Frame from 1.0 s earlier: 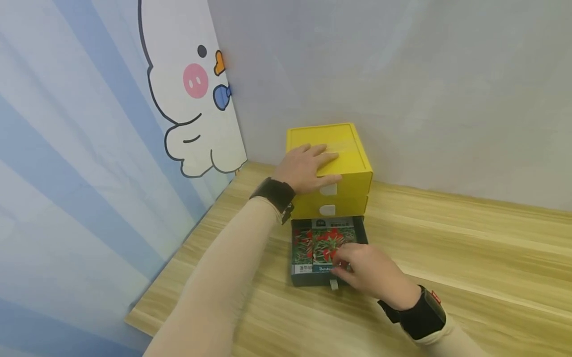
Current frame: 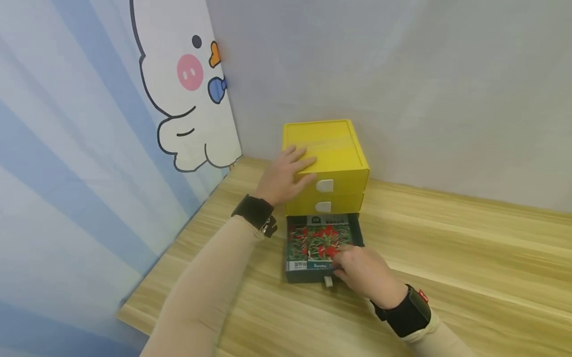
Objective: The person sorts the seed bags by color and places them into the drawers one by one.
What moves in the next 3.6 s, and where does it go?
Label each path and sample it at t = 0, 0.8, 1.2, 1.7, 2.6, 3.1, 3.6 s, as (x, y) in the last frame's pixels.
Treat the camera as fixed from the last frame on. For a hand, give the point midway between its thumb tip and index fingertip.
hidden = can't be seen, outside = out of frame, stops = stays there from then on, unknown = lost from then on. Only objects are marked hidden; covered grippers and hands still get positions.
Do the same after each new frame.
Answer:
dark green drawer: (320, 274) (318, 267) (318, 263) (319, 253) (319, 234) (320, 230) hidden
right hand: (328, 267) (326, 260) (325, 256) (326, 244) (324, 227) (323, 239) unknown

